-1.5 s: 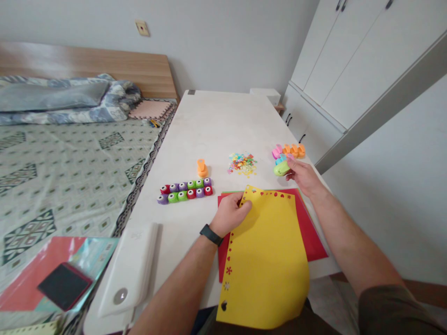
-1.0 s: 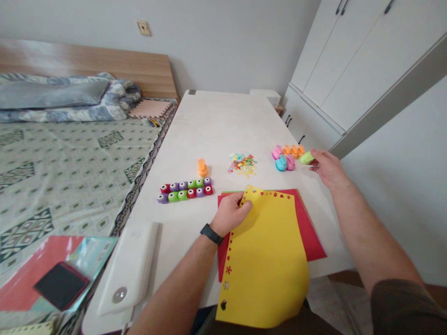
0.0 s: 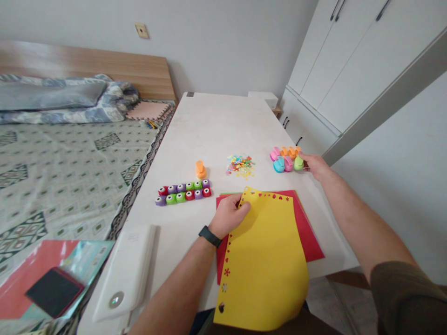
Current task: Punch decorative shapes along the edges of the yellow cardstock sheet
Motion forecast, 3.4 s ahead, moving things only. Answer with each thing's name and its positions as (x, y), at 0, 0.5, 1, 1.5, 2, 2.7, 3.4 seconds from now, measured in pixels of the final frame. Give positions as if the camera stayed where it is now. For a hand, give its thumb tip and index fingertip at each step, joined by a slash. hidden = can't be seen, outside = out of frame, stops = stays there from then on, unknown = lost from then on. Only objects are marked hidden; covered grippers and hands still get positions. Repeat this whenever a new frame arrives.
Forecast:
yellow cardstock sheet: (264, 254) (264, 254) (264, 255) (264, 256) (260, 264) (262, 247) (265, 239)
orange lever craft punch: (200, 170) (200, 170) (200, 170) (200, 170) (201, 171) (277, 166) (288, 175)
left hand: (248, 204)/(249, 209) (248, 204)/(250, 209) (248, 205)/(249, 210) (248, 206)/(248, 210) (247, 205)/(247, 210) (244, 199)/(242, 205) (245, 193)/(245, 191)
right hand: (297, 153)/(298, 159) (293, 155)/(295, 160) (297, 154)/(300, 160) (232, 153)/(238, 152) (196, 167)/(202, 168) (280, 163)/(277, 161) (293, 168)/(289, 171)

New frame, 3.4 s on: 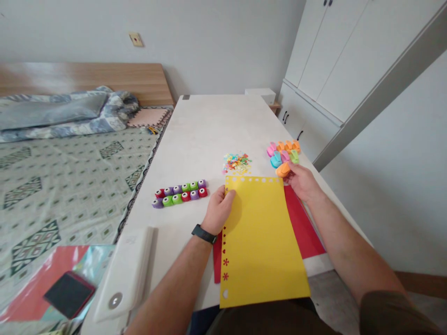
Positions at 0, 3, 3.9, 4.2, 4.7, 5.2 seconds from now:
orange lever craft punch: (284, 170) (247, 185) (248, 186) stops
left hand: (238, 191)/(239, 189) (248, 197)/(249, 205) (250, 198)/(248, 206) stops
right hand: (288, 162)/(284, 165) (249, 179)/(246, 177) (249, 184)/(246, 179) stops

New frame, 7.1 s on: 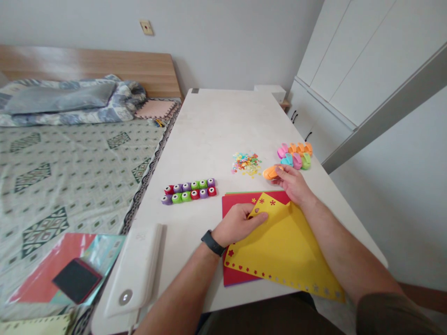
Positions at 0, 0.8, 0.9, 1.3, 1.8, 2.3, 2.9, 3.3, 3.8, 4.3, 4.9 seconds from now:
orange lever craft punch: (271, 173) (262, 196) (261, 184) (268, 176) (271, 176) (270, 177) (270, 176) (271, 175) (271, 174) (271, 174) (274, 174)
left hand: (271, 217)/(265, 225) (273, 230)/(263, 238) (274, 228)/(261, 236) (272, 227)/(263, 234) (274, 227)/(266, 230) (273, 226)/(268, 228) (273, 225)/(269, 227) (272, 223)/(267, 227) (271, 221)/(271, 225) stops
right hand: (277, 169)/(275, 167) (266, 188)/(259, 190) (267, 179)/(261, 179) (277, 169)/(270, 171) (277, 168)/(271, 174) (278, 168)/(271, 175) (278, 168)/(271, 174) (278, 168)/(275, 170) (280, 167)/(276, 168) (272, 177)/(275, 169) (271, 176)/(275, 170)

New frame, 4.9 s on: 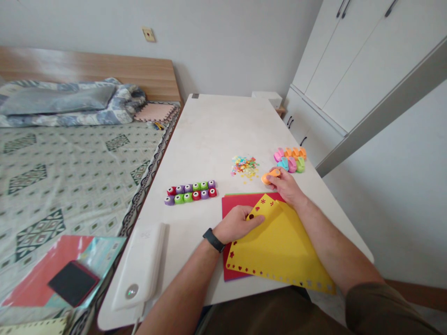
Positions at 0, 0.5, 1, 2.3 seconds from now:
orange lever craft punch: (271, 176) (294, 165) (315, 167) (309, 165)
left hand: (268, 219)/(267, 223) (268, 219)/(267, 224) (267, 218)/(265, 225) (263, 218)/(257, 223)
right hand: (268, 178)/(271, 173) (287, 169)/(294, 160) (311, 171)/(314, 164) (313, 165)/(321, 156)

